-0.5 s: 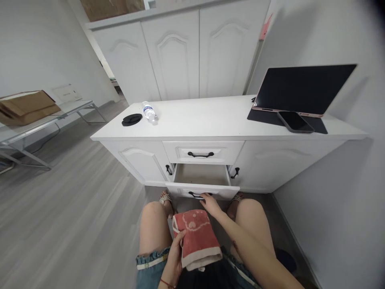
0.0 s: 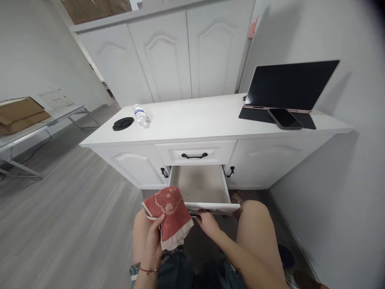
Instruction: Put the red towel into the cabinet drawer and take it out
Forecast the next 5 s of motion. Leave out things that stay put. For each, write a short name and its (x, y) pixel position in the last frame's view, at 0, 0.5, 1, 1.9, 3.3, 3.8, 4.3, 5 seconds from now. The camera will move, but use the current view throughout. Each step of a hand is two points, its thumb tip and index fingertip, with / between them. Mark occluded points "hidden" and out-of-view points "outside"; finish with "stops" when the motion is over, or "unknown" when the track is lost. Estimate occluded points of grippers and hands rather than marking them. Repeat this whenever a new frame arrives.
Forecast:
red towel with pale trim: (170, 216) (178, 174) (205, 194) hidden hidden (177, 192) (164, 206) (198, 208)
white drawer with black handle: (199, 210) (198, 210) (199, 210) (204, 216) (198, 209) stops
left hand: (166, 214)/(166, 206) (180, 184)/(181, 180) (199, 202)/(205, 201) unknown
right hand: (198, 217)/(195, 215) (198, 218)/(195, 215) (199, 217)/(196, 216) (198, 222)/(193, 218) (198, 217)/(196, 215) (198, 217)/(195, 215) (200, 219)/(194, 214) (203, 217)/(201, 210)

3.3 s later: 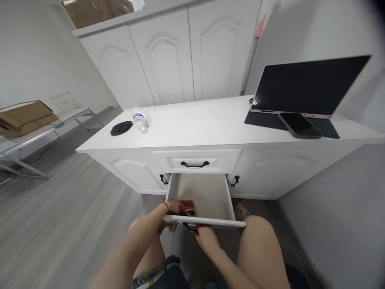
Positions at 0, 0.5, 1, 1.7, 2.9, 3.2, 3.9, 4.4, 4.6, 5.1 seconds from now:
red towel with pale trim: hidden (174, 205) (159, 221) (197, 224) (222, 230) (210, 226) (203, 232) (193, 225) (189, 230) (172, 222)
white drawer with black handle: (198, 224) (197, 225) (197, 223) (198, 223) (197, 228) (197, 220) stops
right hand: (197, 232)/(195, 229) (198, 233)/(194, 230) (200, 236)/(194, 229) (203, 233)/(201, 224) (234, 233)/(232, 222) (212, 218)/(208, 216) (211, 211)/(209, 211) stops

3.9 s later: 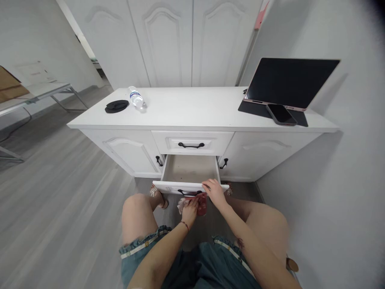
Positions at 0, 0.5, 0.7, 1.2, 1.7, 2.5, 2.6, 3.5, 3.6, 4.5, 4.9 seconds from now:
red towel with pale trim: (194, 204) (185, 199) (182, 202) (167, 196) (183, 198) (214, 201) (215, 206) (171, 200) (173, 197) (182, 184) (183, 184)
white drawer with black handle: (191, 189) (190, 189) (190, 189) (190, 190) (192, 190) (191, 190) (190, 190) (190, 190) (191, 186) (191, 166) (190, 164)
left hand: (195, 207)/(201, 202) (185, 208)/(185, 196) (186, 200)/(184, 195) (169, 191)/(169, 188) unknown
right hand: (203, 184)/(201, 185) (203, 185)/(201, 185) (203, 185)/(201, 185) (204, 186)/(201, 186) (206, 183)/(203, 184) (206, 183)/(203, 183) (205, 185)/(202, 185) (195, 195)/(191, 196) (196, 192)/(189, 192) (194, 172)/(189, 171) (190, 166)/(188, 166)

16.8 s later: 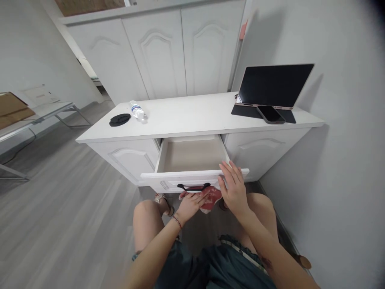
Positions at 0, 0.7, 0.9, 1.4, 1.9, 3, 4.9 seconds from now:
red towel with pale trim: (203, 197) (168, 195) (174, 192) (195, 191) (172, 189) (179, 203) (189, 201)
white drawer with black handle: (194, 181) (194, 183) (195, 182) (195, 181) (195, 181) (194, 167) (192, 148)
left hand: (201, 203)/(209, 195) (170, 200)/(161, 189) (175, 195)/(164, 187) (190, 206)/(190, 184) (170, 199)/(165, 184) (180, 201)/(177, 192) (189, 198)/(187, 194)
right hand: (221, 179)/(219, 166) (216, 178)/(215, 169) (217, 178)/(215, 169) (217, 183)/(215, 172) (204, 200)/(197, 191) (193, 173)/(193, 172) (195, 204)/(190, 200)

